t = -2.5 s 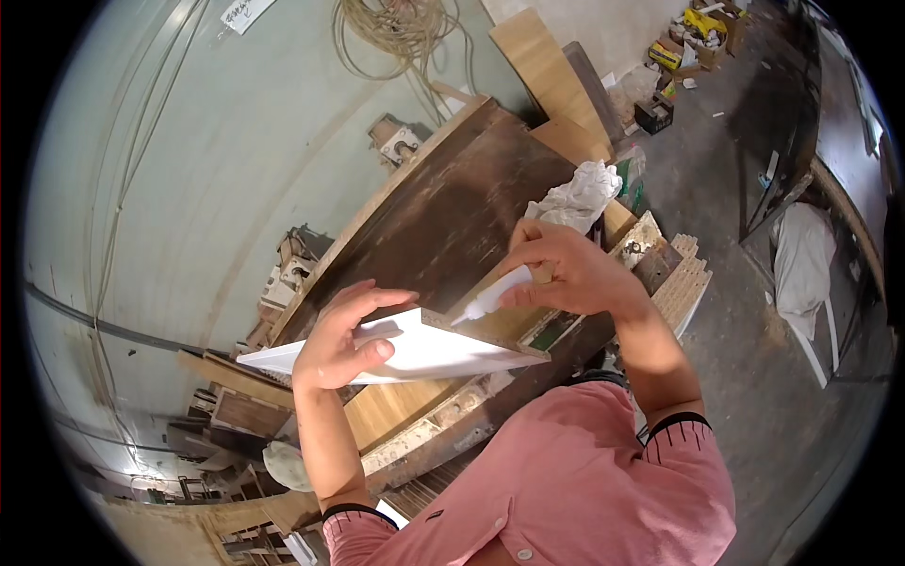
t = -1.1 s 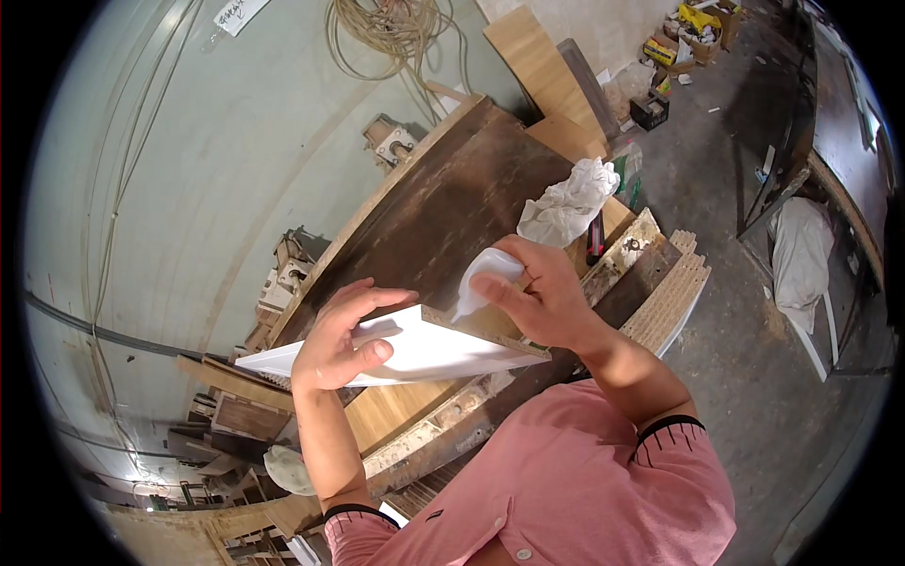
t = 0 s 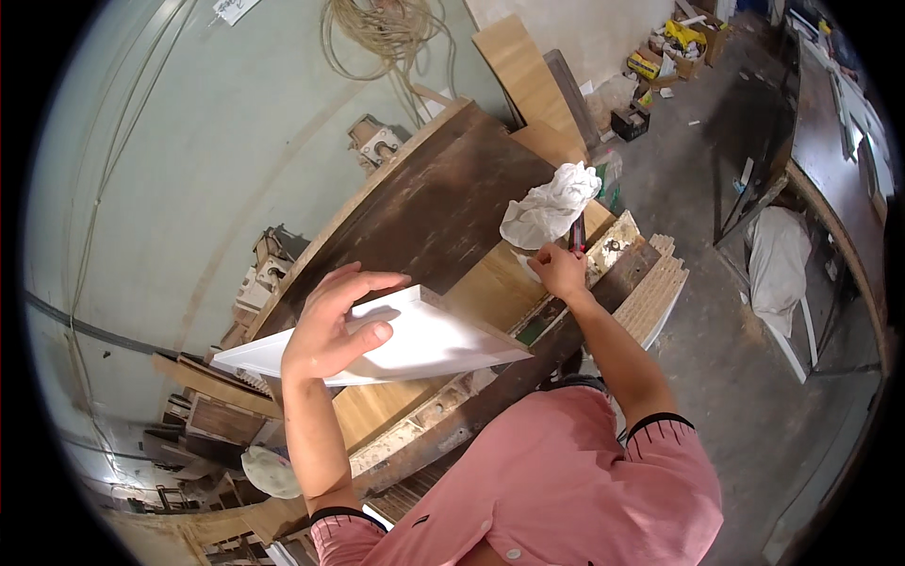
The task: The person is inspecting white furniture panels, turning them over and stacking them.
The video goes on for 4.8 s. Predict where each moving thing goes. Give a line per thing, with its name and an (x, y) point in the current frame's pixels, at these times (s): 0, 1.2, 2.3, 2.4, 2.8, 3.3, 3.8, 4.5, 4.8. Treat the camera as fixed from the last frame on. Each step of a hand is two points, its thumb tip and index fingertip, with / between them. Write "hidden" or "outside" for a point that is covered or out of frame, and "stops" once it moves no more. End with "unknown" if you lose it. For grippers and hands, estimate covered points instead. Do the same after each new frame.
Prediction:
small white glue bottle: (529, 266) hidden (549, 279) (549, 279) hidden hidden hidden hidden hidden
white cabinet door panel: (403, 340) (401, 339) (382, 295) stops
left hand: (398, 332)/(398, 279) (285, 379)/(301, 369) (334, 365)/(319, 372) (337, 370)/(321, 375) (330, 360)/(317, 367) (326, 345)/(313, 356) stops
right hand: (531, 258)/(542, 258) (570, 313)/(559, 301) (465, 239)/(467, 213) (470, 245)/(473, 219) (449, 226)/(448, 205) (446, 219)/(449, 203) stops

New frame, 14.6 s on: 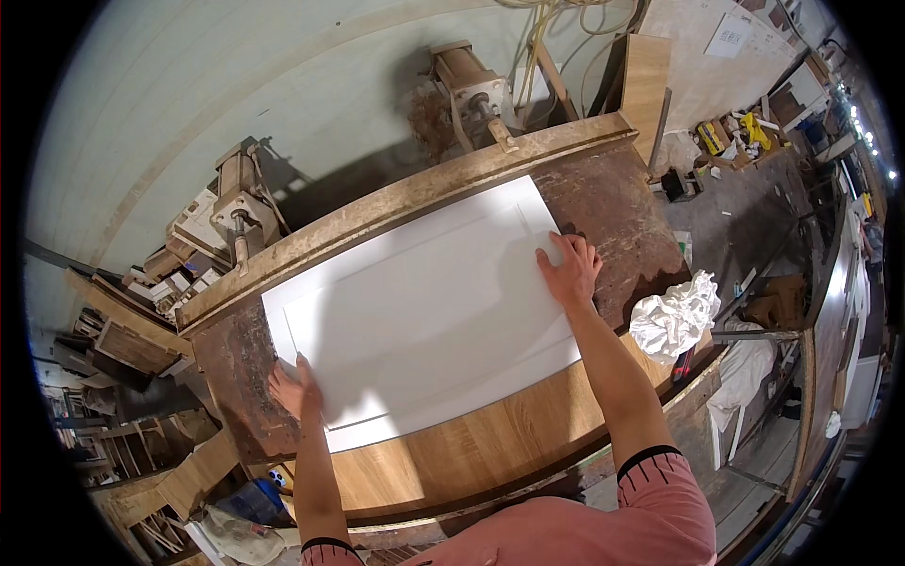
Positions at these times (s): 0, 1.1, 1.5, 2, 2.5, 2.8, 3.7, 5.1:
white cabinet door panel: (423, 313) (422, 313) (415, 301) (434, 364) (494, 480) (496, 481) (472, 437) (469, 528)
left hand: (299, 358)/(276, 363) (300, 359)/(275, 364) (262, 360)/(264, 353) (230, 447)/(242, 431) (317, 511)/(330, 497) (328, 519)/(321, 504) (346, 526)/(337, 511) outside/(369, 564)
right hand: (541, 255)/(555, 237) (540, 252)/(563, 231) (555, 233)/(561, 225) (651, 312)/(640, 296) (683, 407)/(645, 418) (653, 451)/(634, 447) (661, 464)/(655, 460) (619, 389)/(601, 385)

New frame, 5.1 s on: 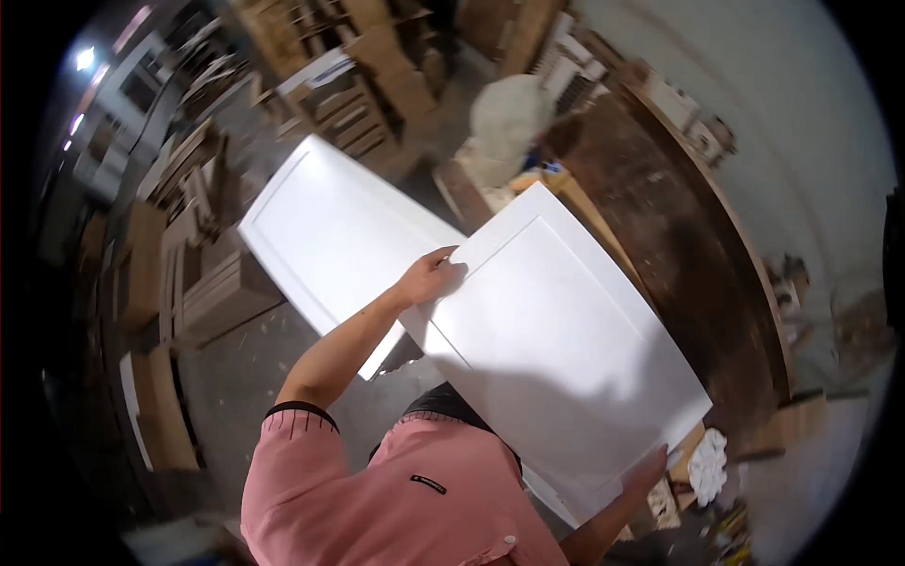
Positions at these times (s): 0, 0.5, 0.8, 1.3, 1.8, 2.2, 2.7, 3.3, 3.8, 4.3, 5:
white cabinet door panel: (554, 354) (419, 316) (359, 262) (336, 243) (337, 242) (322, 249) (353, 177) stops
left hand: (455, 266)/(456, 251) (335, 250)/(333, 243) (304, 269)/(282, 253) (304, 279)/(290, 272) (344, 300)/(320, 299) (335, 309)/(315, 304) (373, 379)/(375, 347) (370, 380)/(377, 363) (442, 410)/(454, 412) (491, 446)/(498, 448) (522, 485)/(543, 478)
right hand: (664, 445)/(652, 435) (592, 369)/(583, 356) (535, 317)/(522, 310) (478, 286)/(476, 286) (461, 314)/(473, 307) (442, 327)/(458, 316) (471, 425)/(475, 424) (504, 454)/(505, 452) (492, 464)/(494, 461) (523, 504)/(521, 498) (553, 540)/(553, 529)

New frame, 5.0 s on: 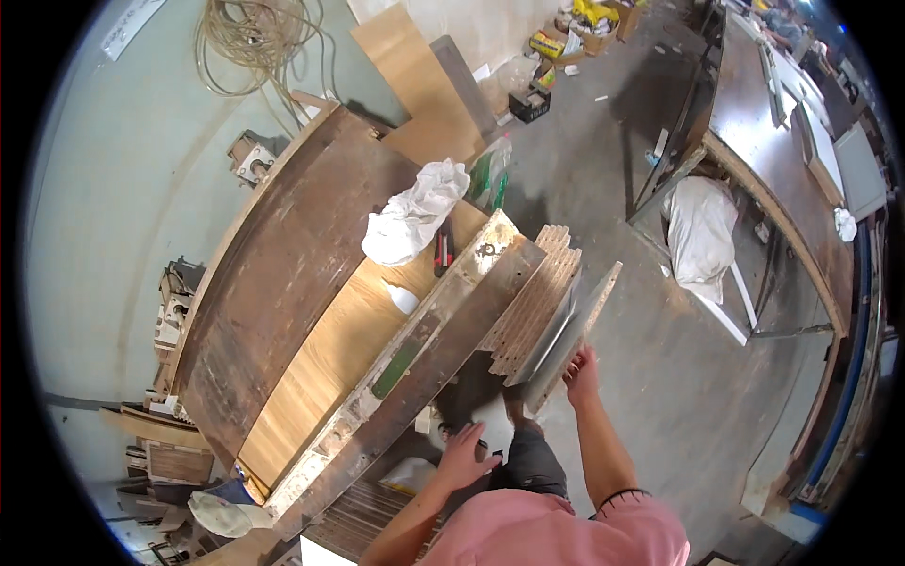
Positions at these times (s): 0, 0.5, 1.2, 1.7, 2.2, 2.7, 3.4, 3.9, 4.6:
white cabinet door panel: (570, 344) (393, 420) (281, 371) (268, 321) (273, 319) (265, 323) stops
left hand: (493, 450)/(483, 425) (358, 464)/(371, 446) (230, 463)/(241, 451) (244, 419)/(244, 416) (258, 414)/(242, 408) (233, 382)/(224, 381) stops
right hand: (586, 341)/(572, 347) (583, 373)/(578, 356) (417, 274)/(419, 263) (327, 238)/(331, 222) (344, 252)/(341, 230) (320, 239)/(317, 221) stops

